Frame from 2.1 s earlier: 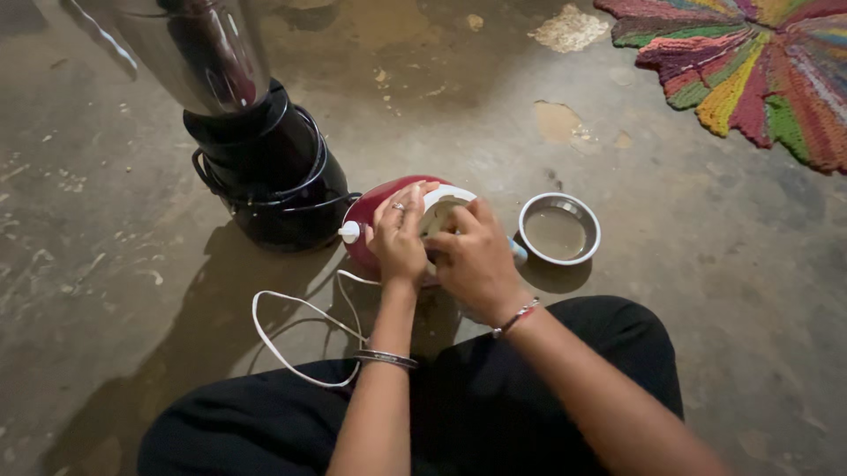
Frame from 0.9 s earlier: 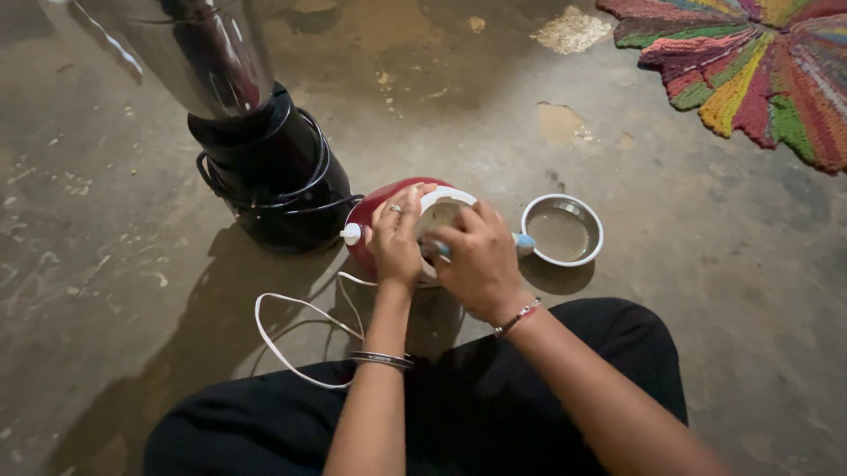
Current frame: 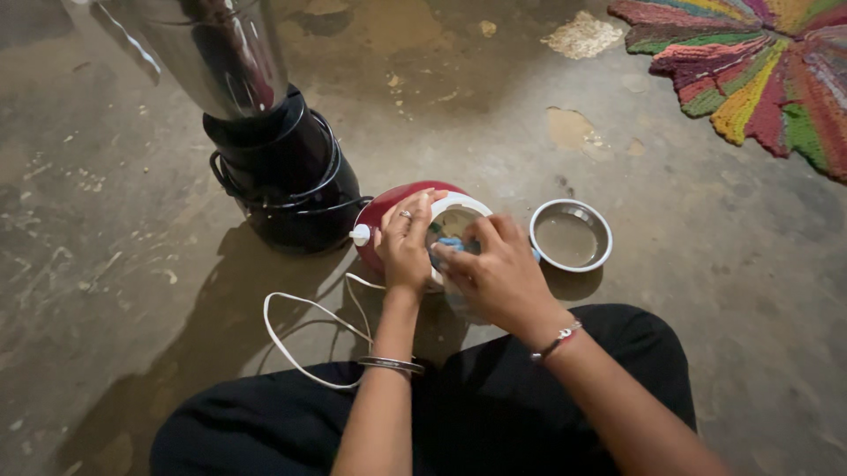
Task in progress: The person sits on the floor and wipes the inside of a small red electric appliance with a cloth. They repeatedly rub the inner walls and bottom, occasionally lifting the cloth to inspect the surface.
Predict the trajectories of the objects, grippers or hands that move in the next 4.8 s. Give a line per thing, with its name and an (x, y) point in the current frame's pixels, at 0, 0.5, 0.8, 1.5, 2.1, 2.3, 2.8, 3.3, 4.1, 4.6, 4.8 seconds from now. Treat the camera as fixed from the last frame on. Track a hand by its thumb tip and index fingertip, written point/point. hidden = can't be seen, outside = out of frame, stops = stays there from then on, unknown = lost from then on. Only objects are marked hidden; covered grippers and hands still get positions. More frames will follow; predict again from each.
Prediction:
blue and grey patterned cloth: (461, 294) (466, 310) (483, 305) (477, 300) (497, 288) (483, 301) (470, 308) (473, 308) (498, 297) (491, 320) (492, 316)
left hand: (423, 202)/(440, 197) (418, 201)/(435, 194) (441, 198)/(451, 194) (437, 202)/(453, 199) (431, 198)/(447, 196) (424, 195)/(441, 192) (447, 225)/(442, 198) (434, 232)/(442, 198) (432, 229)/(442, 196) (443, 232)/(453, 197) (448, 233)/(459, 200)
right hand: (448, 272)/(435, 252) (442, 265)/(428, 254) (461, 250)/(450, 242) (472, 286)/(458, 269) (477, 269)/(498, 245) (490, 254)/(498, 237) (457, 261)/(463, 230) (481, 236)/(493, 229) (509, 233)/(519, 205) (479, 270)/(481, 238) (491, 259)/(496, 241)

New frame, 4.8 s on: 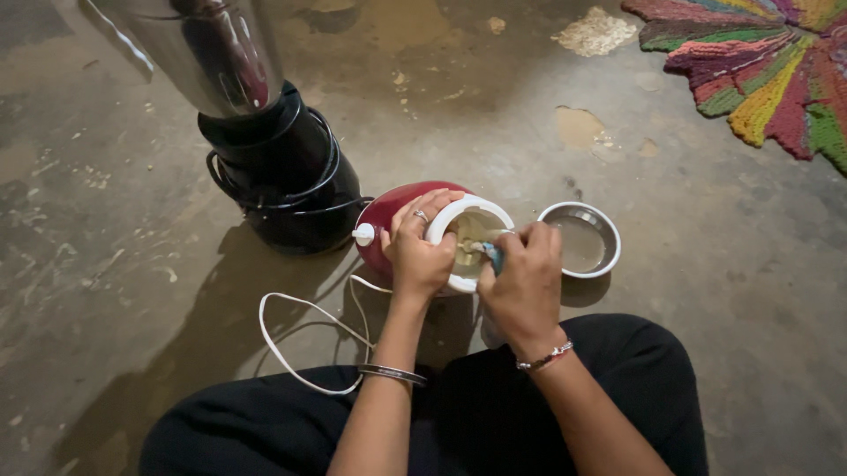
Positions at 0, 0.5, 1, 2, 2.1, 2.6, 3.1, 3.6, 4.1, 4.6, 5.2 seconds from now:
small red and white mixer base: (434, 238) (427, 238) (426, 239) (427, 237) (426, 237) (422, 236) stops
blue and grey patterned cloth: (490, 320) (477, 313) (489, 302) (480, 308) (480, 303) (463, 308) (465, 303) (459, 305) (460, 304) (466, 298) (447, 303)
left hand: (446, 234)/(458, 201) (435, 232)/(443, 198) (434, 233)/(443, 198) (449, 222)/(442, 192) (445, 225)/(438, 193) (451, 220)/(438, 190) (443, 220)/(432, 190) stops
right hand: (489, 262)/(495, 243) (467, 257)/(466, 236) (495, 247)/(498, 227) (478, 266)/(482, 248) (480, 260)/(486, 233) (470, 245)/(473, 225) (470, 261)/(460, 226) (475, 235)/(476, 219) (466, 246)/(456, 226) (483, 233)/(493, 219) (455, 251)/(462, 222)

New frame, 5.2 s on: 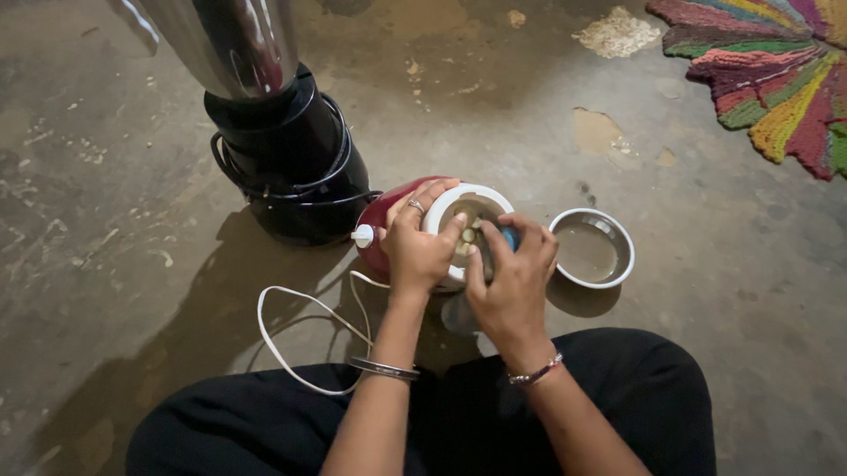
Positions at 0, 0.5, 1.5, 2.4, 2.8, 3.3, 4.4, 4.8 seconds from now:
blue and grey patterned cloth: (463, 309) (470, 310) (475, 310) (485, 300) (488, 310) (486, 308) (485, 315) (496, 303)
left hand: (464, 219)/(453, 185) (462, 224)/(453, 188) (460, 216)/(451, 185) (459, 223)/(455, 188) (462, 228)/(458, 193) (461, 224)/(455, 191) (481, 224)/(480, 195) (452, 228)/(451, 191)
right hand: (475, 256)/(484, 226) (485, 253)/(487, 231) (485, 256)/(493, 232) (494, 262)/(501, 230) (488, 247)/(506, 226) (487, 252)/(506, 230) (503, 262)/(502, 244) (513, 239)/(517, 228)

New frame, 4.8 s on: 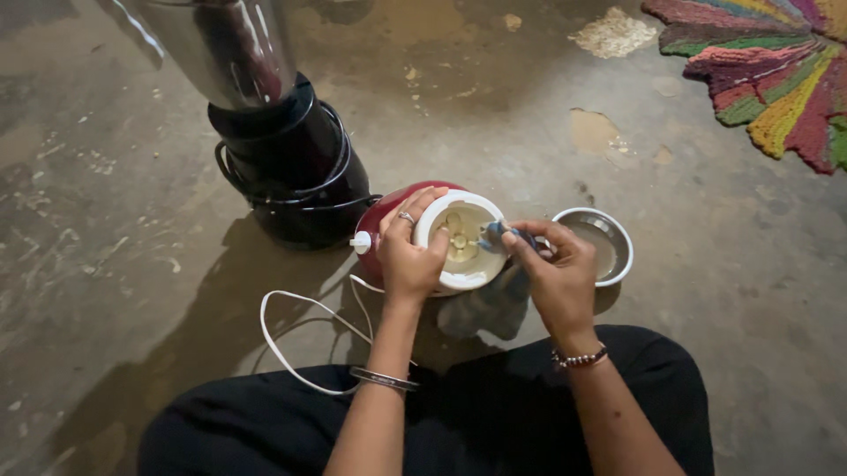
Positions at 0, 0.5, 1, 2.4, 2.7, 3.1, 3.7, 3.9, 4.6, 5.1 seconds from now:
blue and grey patterned cloth: (490, 300) (486, 304) (484, 309) (470, 315) (473, 315) (480, 303) (483, 295) (484, 295) (488, 298) (486, 302)
left hand: (445, 227)/(443, 191) (447, 228)/(445, 193) (462, 221)/(446, 192) (457, 222)/(444, 193) (458, 221)/(444, 191) (452, 214)/(446, 190) (468, 236)/(471, 221) (487, 271)/(468, 239) (448, 237)/(444, 229) (446, 237)/(441, 232)
right hand: (505, 236)/(508, 226) (487, 248)/(493, 231) (485, 247)/(494, 213) (489, 248)/(495, 236) (481, 255)/(482, 239) (509, 236)/(523, 219) (526, 221)/(530, 210) (524, 220)/(530, 209) (493, 238)/(492, 223) (479, 243)/(483, 223)

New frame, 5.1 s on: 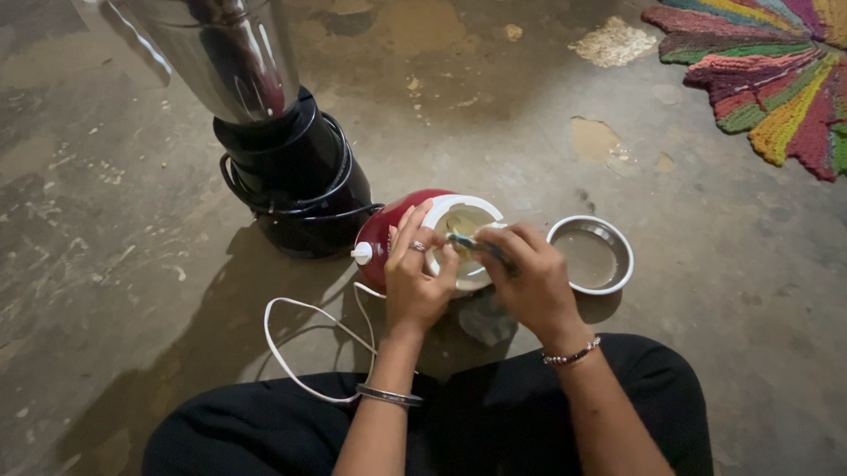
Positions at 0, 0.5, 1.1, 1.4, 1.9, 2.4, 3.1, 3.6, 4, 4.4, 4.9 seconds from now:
blue and grey patterned cloth: (487, 311) (485, 315) (488, 315) (486, 315) (488, 317) (491, 319) (478, 319) (476, 319) (468, 316) (485, 273) (476, 319)
left hand: (447, 246)/(442, 241) (449, 241)/(445, 225) (450, 240)/(444, 228) (447, 244)/(448, 230) (444, 241)/(443, 236) (443, 240)/(448, 238) (451, 242)/(452, 233) (458, 238)/(448, 230) (462, 236)/(446, 224) (456, 237)/(444, 231) (456, 237)/(454, 232)
right hand: (479, 252)/(483, 233) (473, 252)/(478, 234) (480, 247)/(482, 225) (477, 251)/(481, 230) (475, 255)/(478, 235) (483, 251)/(482, 240) (476, 269)/(475, 243) (476, 271)/(478, 237) (473, 270)/(476, 249) (476, 260)/(484, 251) (480, 253)/(483, 246)

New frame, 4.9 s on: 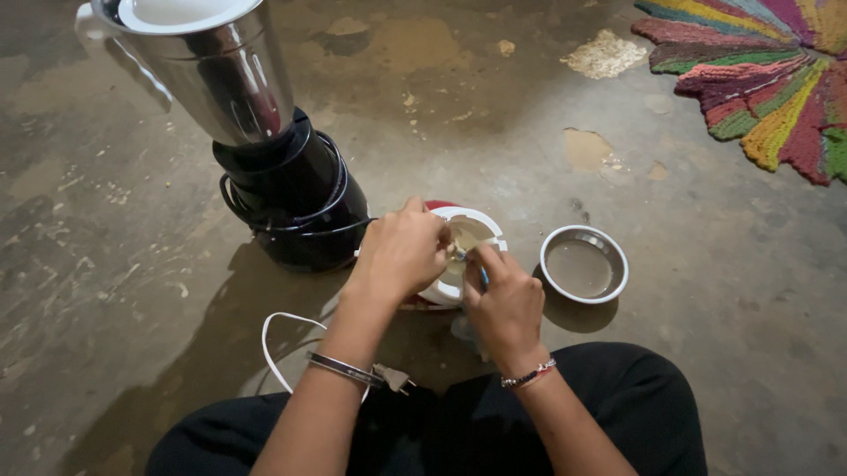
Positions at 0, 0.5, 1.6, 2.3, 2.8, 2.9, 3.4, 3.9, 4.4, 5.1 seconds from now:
blue and grey patterned cloth: (466, 325) (467, 327) (472, 326) (476, 333) (488, 335) (490, 335) (498, 313) (483, 326) stops
left hand: (445, 246)/(444, 241) (441, 251)/(443, 244) (445, 257)/(458, 231) (456, 266)/(467, 238) (474, 269)/(482, 243) (473, 269)/(480, 242) (444, 269)/(456, 243) (445, 263)/(452, 241) (443, 265)/(457, 223) (454, 261)/(463, 228)
right hand: (469, 261)/(472, 254) (468, 262)/(470, 242) (478, 265)/(488, 250) (478, 263)/(481, 252) (494, 245)/(501, 242) (497, 243)/(504, 239) (525, 233)/(532, 228) (476, 266)/(473, 251) (478, 253)/(479, 242) (472, 249)/(478, 242)

